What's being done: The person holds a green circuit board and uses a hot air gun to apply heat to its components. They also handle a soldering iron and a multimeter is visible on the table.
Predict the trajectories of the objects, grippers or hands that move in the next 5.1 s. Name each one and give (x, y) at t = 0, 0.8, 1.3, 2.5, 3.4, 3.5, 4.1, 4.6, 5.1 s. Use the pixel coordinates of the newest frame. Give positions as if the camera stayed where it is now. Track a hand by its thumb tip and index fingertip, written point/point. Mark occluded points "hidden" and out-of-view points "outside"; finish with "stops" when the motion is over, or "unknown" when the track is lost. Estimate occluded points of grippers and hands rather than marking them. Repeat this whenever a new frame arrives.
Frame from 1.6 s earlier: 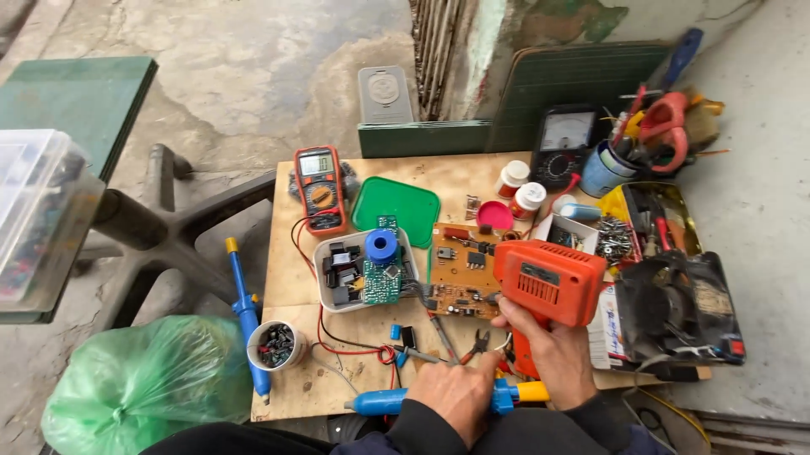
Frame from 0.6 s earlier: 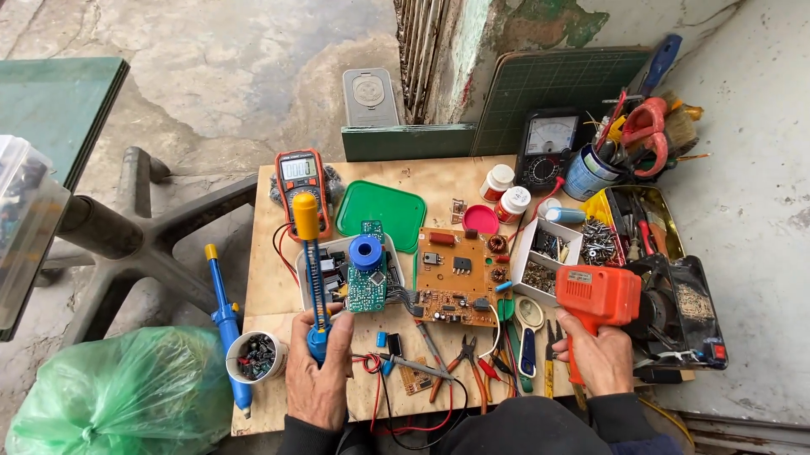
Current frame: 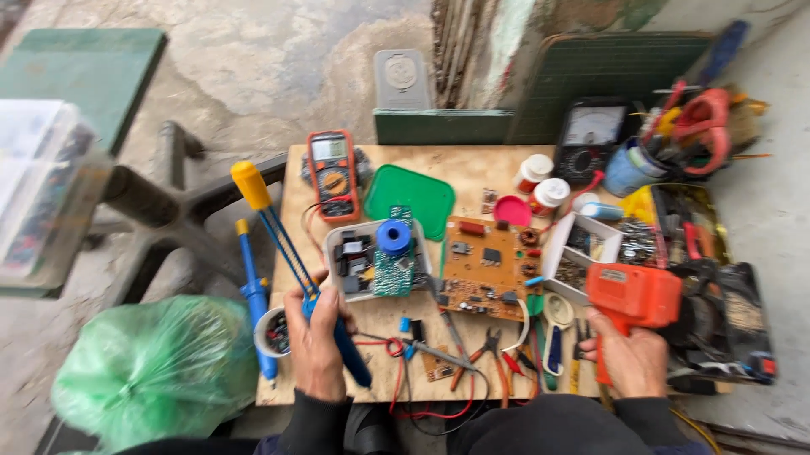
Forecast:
blue desoldering pump with yellow cap: (314, 303) (297, 240) (307, 242) (308, 241) (308, 242) (309, 241) (312, 238) stops
orange soldering gun: (632, 297) (501, 330) (490, 320) (490, 316) stops
left hand: (325, 292)/(323, 274) (275, 232)/(301, 220) (287, 235)/(314, 219) (291, 232)/(314, 218) (293, 232)/(315, 219) (293, 231)/(315, 218) (295, 229)/(317, 217) stops
right hand: (591, 312)/(591, 326) (502, 376)/(478, 354) (487, 360)/(471, 337) (474, 352)/(482, 314) (469, 343)/(470, 346) (469, 343)/(469, 344) (468, 343)/(469, 329) (467, 345)/(470, 345) (467, 343)/(468, 329)

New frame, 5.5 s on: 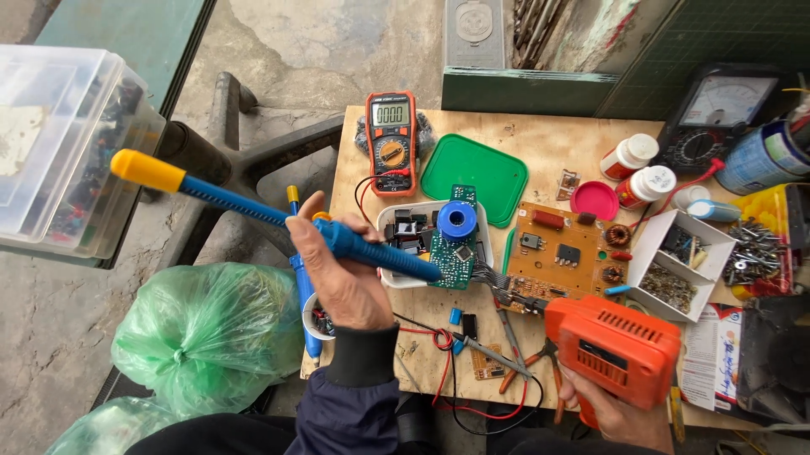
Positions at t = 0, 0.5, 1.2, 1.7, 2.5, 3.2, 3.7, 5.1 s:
blue desoldering pump with yellow cap: (318, 233) (397, 334) (409, 334) (416, 325) (403, 319) (385, 338) stops
orange soldering gun: (613, 349) (713, 297) (699, 251) (708, 257) stops
left hand: (296, 227)/(324, 199) (428, 330)/(401, 305) (437, 335)/(398, 328) (432, 330)/(397, 321) (423, 330)/(413, 307) (441, 297)/(448, 293) (446, 292)/(449, 296) (449, 287)/(447, 295)
right hand: (567, 368)/(566, 352) (693, 307)/(662, 316) (703, 249)/(671, 251) (718, 303)/(720, 297) (556, 356)/(546, 330) (477, 299)/(475, 289) (471, 294)/(462, 298) (472, 258)/(464, 245)

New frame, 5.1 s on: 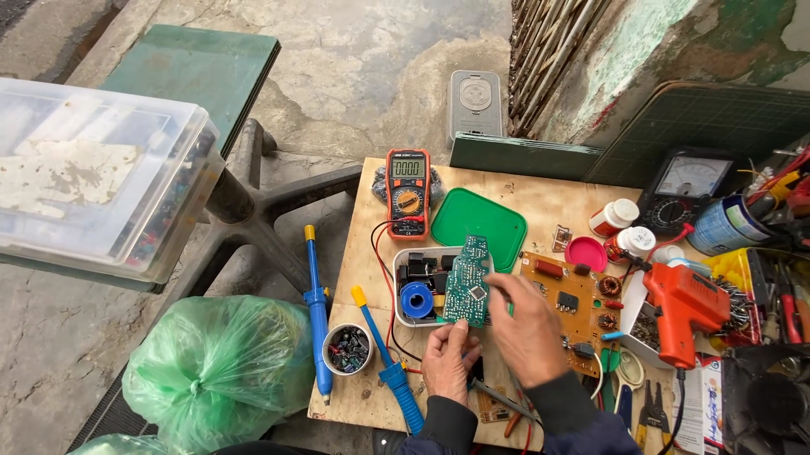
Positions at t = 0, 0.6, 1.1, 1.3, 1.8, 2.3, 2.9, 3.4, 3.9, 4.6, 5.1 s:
green circuit board: (467, 283) (471, 281) (472, 280) (472, 281) (473, 282) (479, 279) (477, 287) (469, 309) stops
left hand: (461, 322)/(458, 331) (457, 325)/(467, 322) (472, 323)/(474, 321) (474, 324)/(474, 322) (475, 324)/(475, 321) (485, 319)/(488, 313) (485, 331)/(485, 320) (481, 356)/(481, 343) stops
right hand: (488, 295)/(479, 283) (488, 329)/(487, 311) (489, 329)/(489, 310) (491, 330)/(489, 311) (492, 332)/(489, 312) (498, 328)/(497, 308) (498, 334)/(495, 322) (495, 352)/(494, 340) (492, 351)/(493, 338) stops

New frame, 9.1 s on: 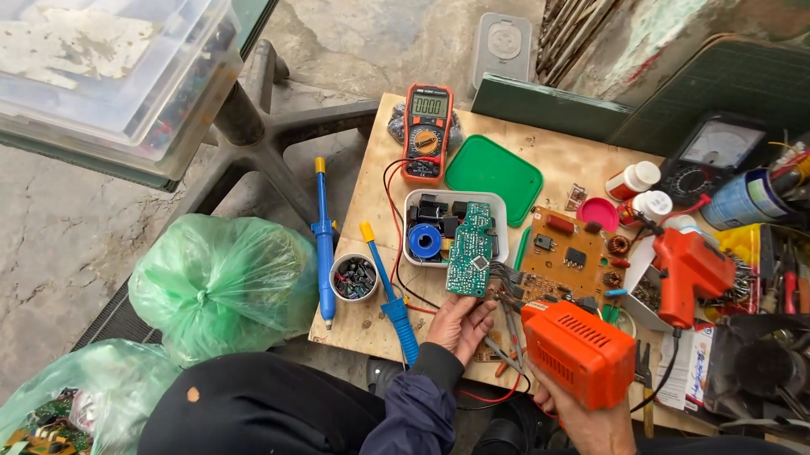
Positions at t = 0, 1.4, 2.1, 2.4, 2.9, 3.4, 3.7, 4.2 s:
right hand: (535, 363)/(535, 372) (523, 358)/(547, 333) (524, 358)/(544, 336) (521, 357)/(532, 348) (555, 354)/(575, 332) (543, 365)/(575, 333) (531, 364)/(564, 329) (540, 362)/(568, 332)

